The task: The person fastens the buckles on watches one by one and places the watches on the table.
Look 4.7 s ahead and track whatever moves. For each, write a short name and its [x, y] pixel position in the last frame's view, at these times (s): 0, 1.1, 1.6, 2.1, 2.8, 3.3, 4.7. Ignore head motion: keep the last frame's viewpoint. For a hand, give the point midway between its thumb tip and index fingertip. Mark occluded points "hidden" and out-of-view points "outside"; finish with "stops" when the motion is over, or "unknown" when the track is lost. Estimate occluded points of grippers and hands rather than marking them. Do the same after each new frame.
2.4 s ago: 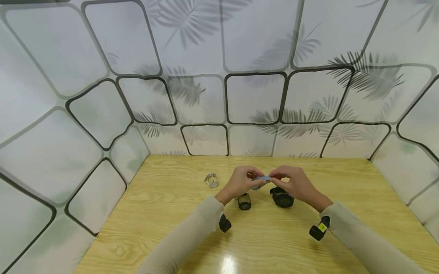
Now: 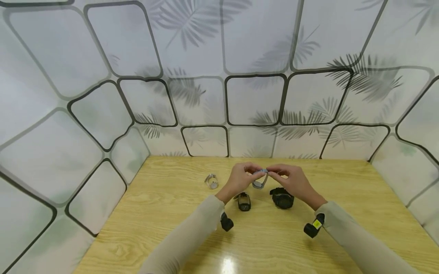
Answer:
light blue watch: [260, 179] [264, 176] [266, 176] [267, 177] [267, 172] [270, 171] [274, 174]

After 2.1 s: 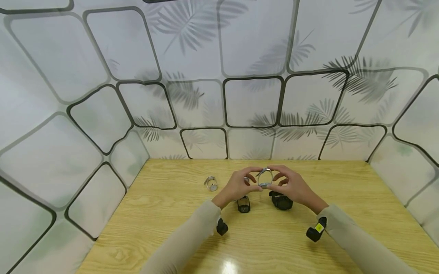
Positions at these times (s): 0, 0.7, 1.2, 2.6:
left hand: [263, 179] [263, 175] [268, 172] [271, 173]

